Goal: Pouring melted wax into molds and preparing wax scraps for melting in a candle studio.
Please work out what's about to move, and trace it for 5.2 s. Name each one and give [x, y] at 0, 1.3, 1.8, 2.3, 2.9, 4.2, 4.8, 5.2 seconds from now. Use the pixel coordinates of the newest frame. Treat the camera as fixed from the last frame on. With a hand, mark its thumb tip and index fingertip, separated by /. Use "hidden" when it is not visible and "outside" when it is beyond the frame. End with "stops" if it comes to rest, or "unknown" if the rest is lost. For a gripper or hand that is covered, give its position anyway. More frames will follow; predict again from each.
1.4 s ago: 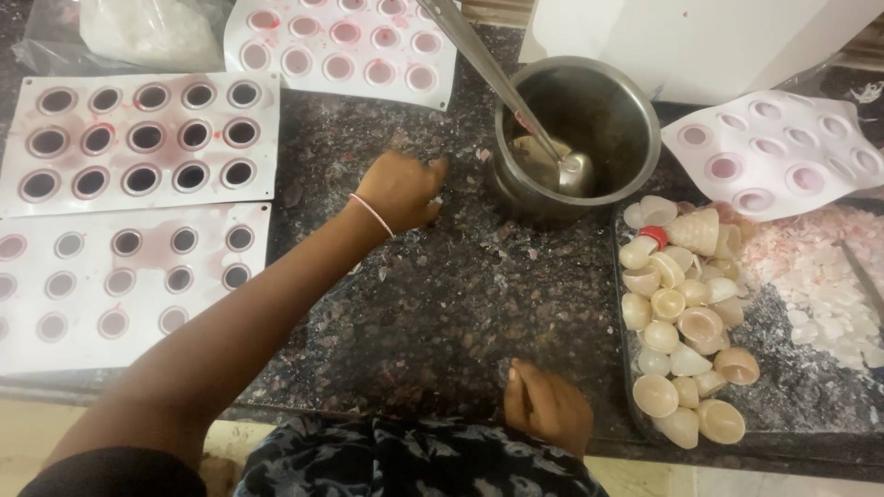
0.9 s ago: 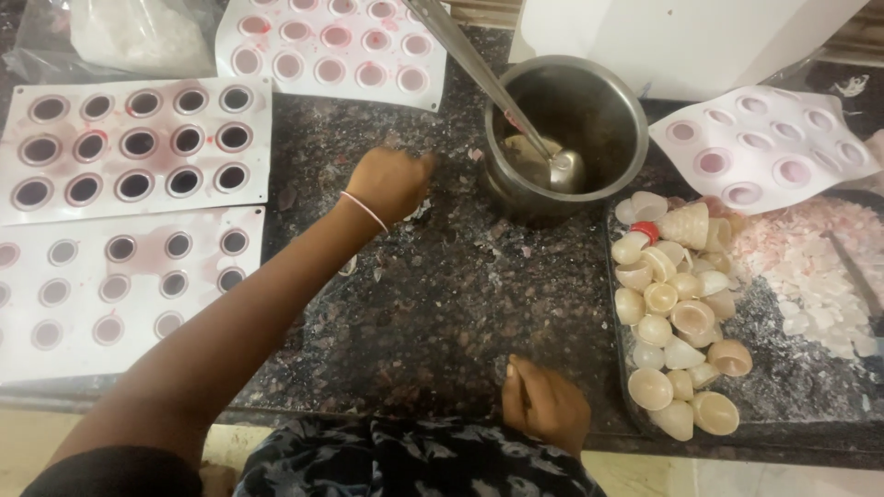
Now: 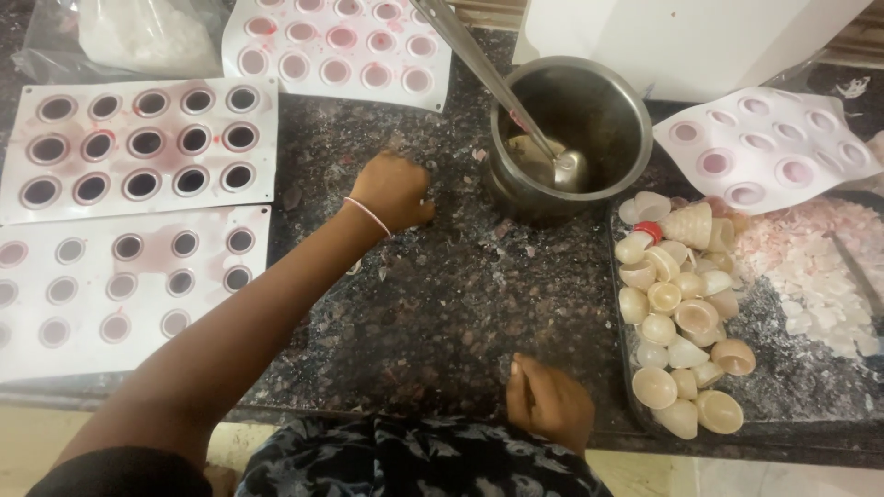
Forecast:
left hand: [426, 206]/[404, 200] [424, 213]/[401, 197] [417, 203]/[399, 192] [420, 206]/[399, 193] [415, 185]/[402, 186] [384, 179]/[394, 169] [379, 285]/[390, 271] [386, 380]/[388, 346]
right hand: [514, 364]/[519, 359] [515, 365]/[520, 357] [516, 364]/[520, 359] [517, 365]/[521, 357] [516, 362]/[520, 357] [516, 361]/[519, 355] [502, 362]/[506, 356] [390, 388]/[392, 379]

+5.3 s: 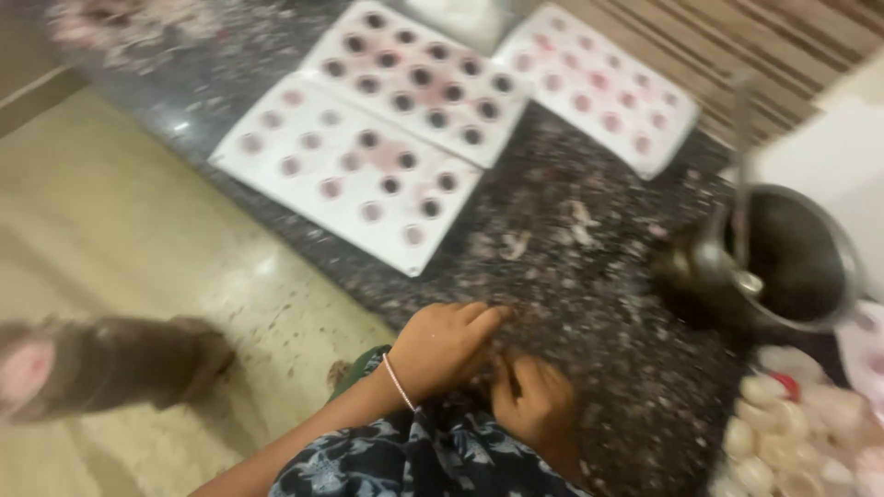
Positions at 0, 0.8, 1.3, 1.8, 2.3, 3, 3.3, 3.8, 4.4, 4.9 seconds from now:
left hand: [488, 350]/[502, 320] [205, 413]/[211, 382] [188, 463]/[202, 444] outside/[250, 479] outside outside outside outside outside outside
right hand: [498, 360]/[504, 352] [302, 395]/[302, 378] [278, 427]/[283, 414] [305, 494]/[315, 471] outside outside outside outside outside outside

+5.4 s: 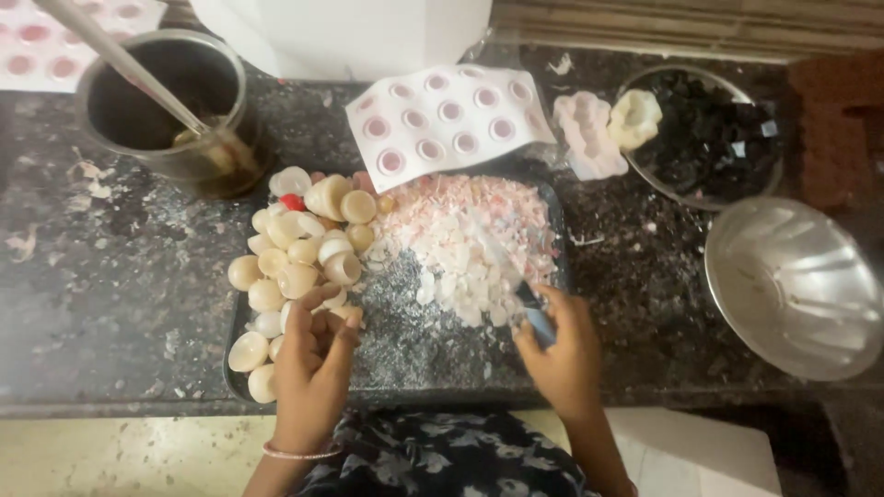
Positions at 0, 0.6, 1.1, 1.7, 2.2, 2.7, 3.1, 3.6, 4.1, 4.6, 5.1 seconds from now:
blue-handled knife: [514, 279] [606, 251] [622, 247] [613, 259] stops
handful of mostly pink wax shavings: hidden hidden hidden [467, 250] [465, 249] [459, 247] [470, 246] [470, 244] [473, 241] [474, 235] [483, 231]
left hand: [355, 321]/[339, 290] [417, 287]/[401, 258] [433, 286]/[419, 262] [444, 258]/[428, 230] [447, 231]/[413, 200] [438, 214]/[427, 197] [444, 214]/[445, 212] [430, 216]/[445, 204] [431, 213]/[448, 209] [431, 214]/[449, 210] [438, 204]/[446, 185]
right hand: [528, 322]/[542, 287] [611, 287]/[627, 266] [624, 281]/[638, 271] [575, 249]/[580, 232] [480, 216]/[490, 192] [474, 213]/[467, 206] [495, 206]/[465, 201] [499, 215]/[471, 205] [497, 205]/[463, 198] [500, 200]/[470, 190] [508, 202]/[472, 187]

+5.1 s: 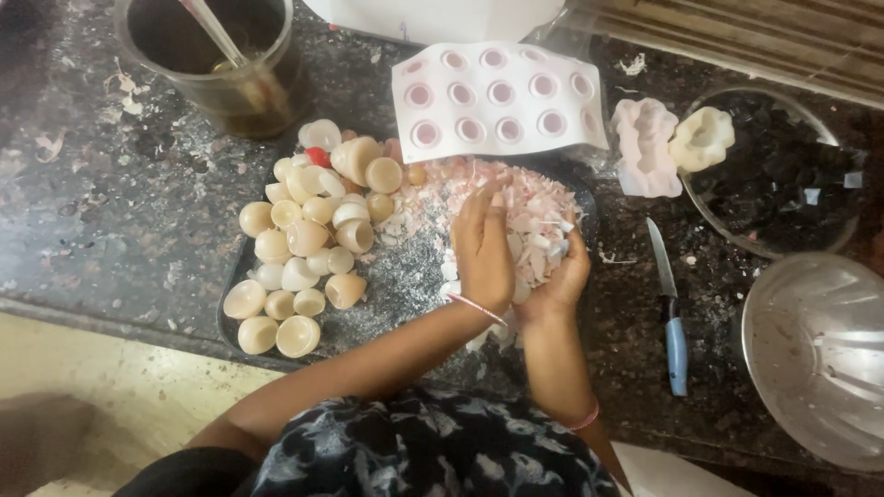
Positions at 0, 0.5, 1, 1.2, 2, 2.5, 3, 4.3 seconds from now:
handful of mostly pink wax shavings: [536, 242] [539, 236] [528, 239] [525, 244] [298, 313] outside outside outside
left hand: [495, 201]/[509, 182] [504, 204]/[502, 166] [485, 211]/[508, 191] [482, 213]/[502, 196] [213, 301]/[230, 272] outside outside outside
right hand: [571, 217]/[535, 191] [568, 222]/[537, 190] [565, 219]/[539, 193] [573, 222]/[538, 200] [323, 276]/[286, 255] outside outside outside

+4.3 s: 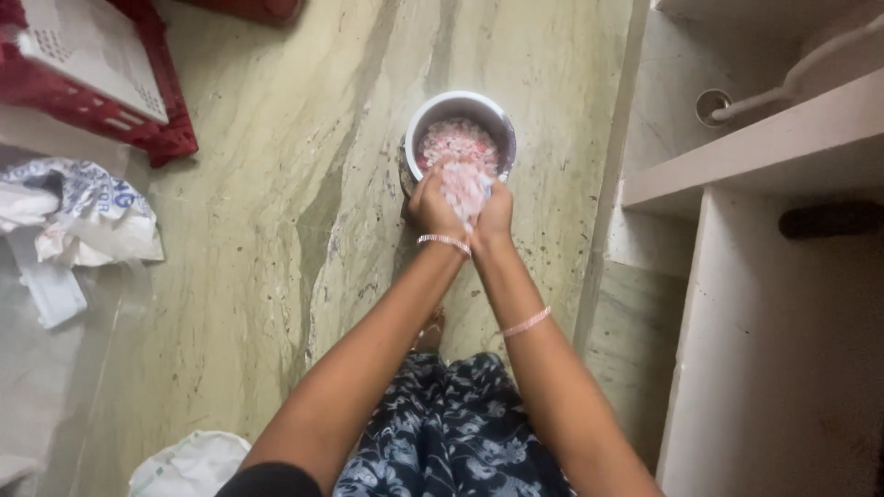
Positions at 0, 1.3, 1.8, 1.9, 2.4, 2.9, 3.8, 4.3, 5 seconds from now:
left hand: [440, 172]/[451, 158] [416, 181]/[433, 188] [581, 273]/[577, 291] [680, 376]/[672, 398] outside outside outside outside outside
right hand: [485, 171]/[467, 158] [525, 224]/[514, 219] outside outside outside outside outside outside outside

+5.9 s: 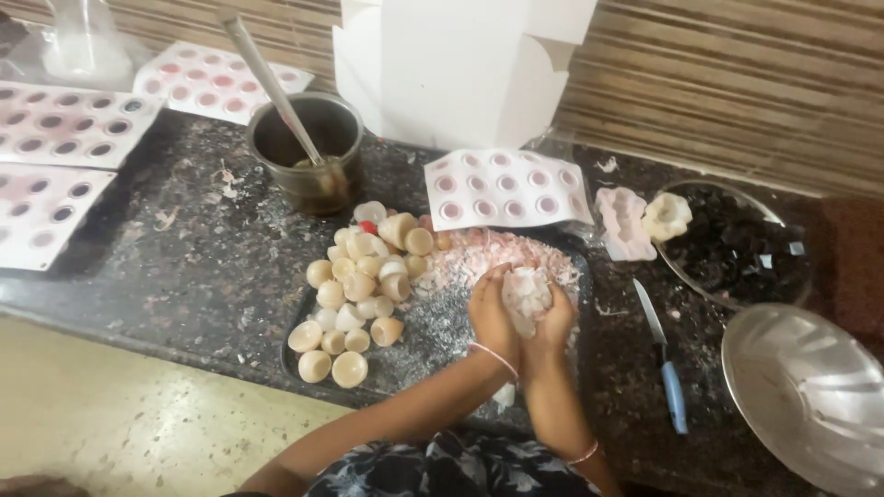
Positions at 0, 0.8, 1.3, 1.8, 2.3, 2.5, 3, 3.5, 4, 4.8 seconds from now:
handful of mostly white wax shavings: [526, 297] [538, 287] [543, 296] [542, 295] [435, 279] [318, 303] outside outside outside outside
left hand: [497, 276]/[511, 264] [508, 272]/[518, 265] [507, 280]/[525, 265] [508, 280]/[528, 260] [378, 282]/[396, 256] [236, 319]/[256, 289] outside outside outside outside
right hand: [551, 278]/[529, 268] [559, 272]/[539, 260] [580, 278]/[552, 264] [580, 269]/[551, 255] [458, 243]/[432, 240] [334, 260]/[306, 264] outside outside outside outside

